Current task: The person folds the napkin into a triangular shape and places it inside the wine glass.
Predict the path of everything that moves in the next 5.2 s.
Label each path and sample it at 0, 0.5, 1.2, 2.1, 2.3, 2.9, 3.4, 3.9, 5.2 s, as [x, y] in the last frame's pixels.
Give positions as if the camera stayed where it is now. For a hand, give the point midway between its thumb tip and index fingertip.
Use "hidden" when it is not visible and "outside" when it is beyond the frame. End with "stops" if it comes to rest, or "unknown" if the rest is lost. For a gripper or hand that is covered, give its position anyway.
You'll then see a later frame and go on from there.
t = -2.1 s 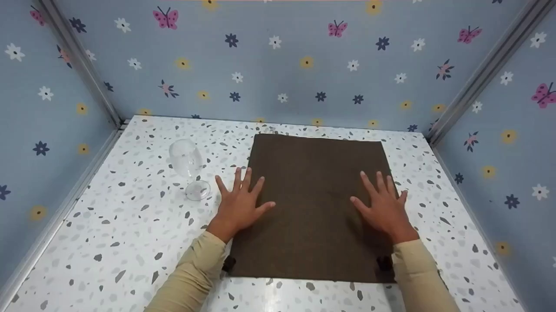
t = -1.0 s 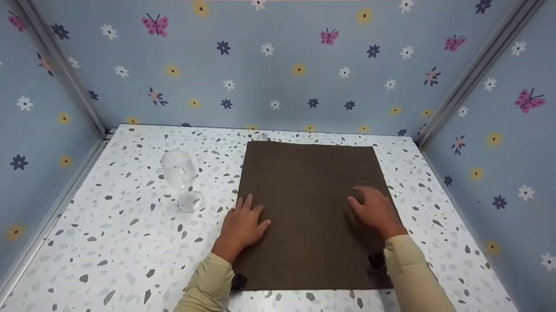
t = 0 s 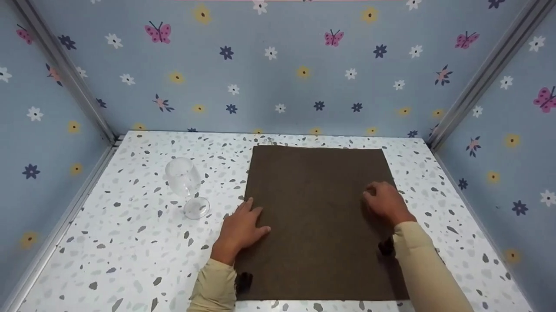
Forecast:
right hand: [360, 187] [359, 181] [370, 177] [372, 168] [373, 161] [371, 159] [363, 160] [361, 166] [349, 176]

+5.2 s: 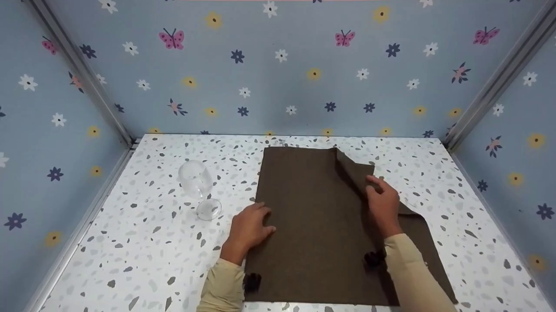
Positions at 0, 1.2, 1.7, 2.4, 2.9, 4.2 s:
brown cloth napkin: [332, 225] [334, 230] [332, 233] [330, 235] [329, 235] [328, 240]
left hand: [266, 215] [264, 227] stops
right hand: [362, 178] [351, 185] [348, 188] [334, 194] [326, 201] [302, 209]

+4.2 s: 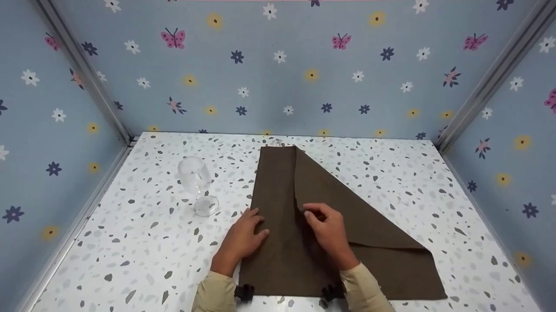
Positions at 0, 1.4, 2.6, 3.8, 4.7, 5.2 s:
right hand: [298, 206] [281, 218] [267, 231] [252, 251] [243, 267] [241, 275]

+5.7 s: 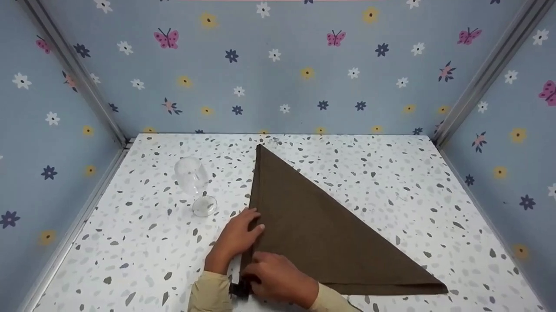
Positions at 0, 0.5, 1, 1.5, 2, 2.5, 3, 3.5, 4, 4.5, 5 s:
right hand: [240, 277] [243, 278] [242, 278] [237, 279] [236, 278] [238, 278] [250, 270] [268, 261] [288, 252] [301, 246] [312, 246]

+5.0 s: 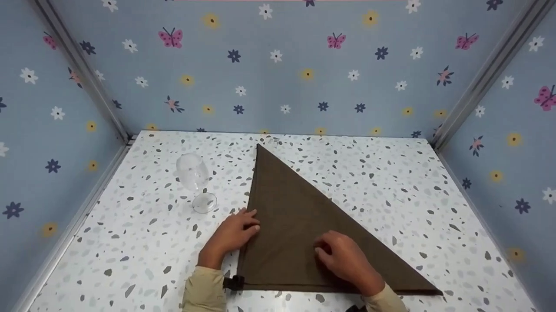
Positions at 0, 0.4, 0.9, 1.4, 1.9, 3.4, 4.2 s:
brown cloth napkin: [312, 239] [312, 239] [312, 239] [312, 238] [314, 234] [317, 230] [318, 225]
left hand: [252, 222] [252, 226] [253, 223] [254, 223] [257, 223] [264, 227] [270, 227]
right hand: [309, 244] [316, 243] [322, 244] [324, 250] [327, 244] [346, 240] [346, 235]

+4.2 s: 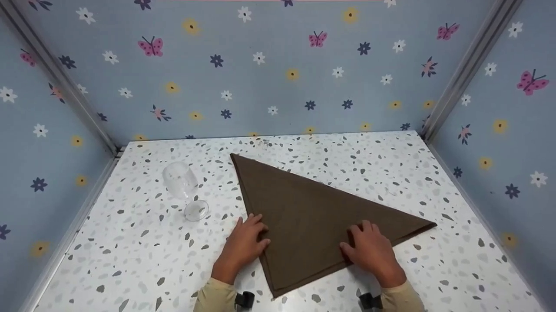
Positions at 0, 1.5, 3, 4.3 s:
brown cloth napkin: [311, 224] [314, 219] [316, 209] [315, 207]
left hand: [263, 230] [265, 234] [279, 230] [293, 248]
right hand: [339, 233] [345, 232] [352, 213] [344, 227]

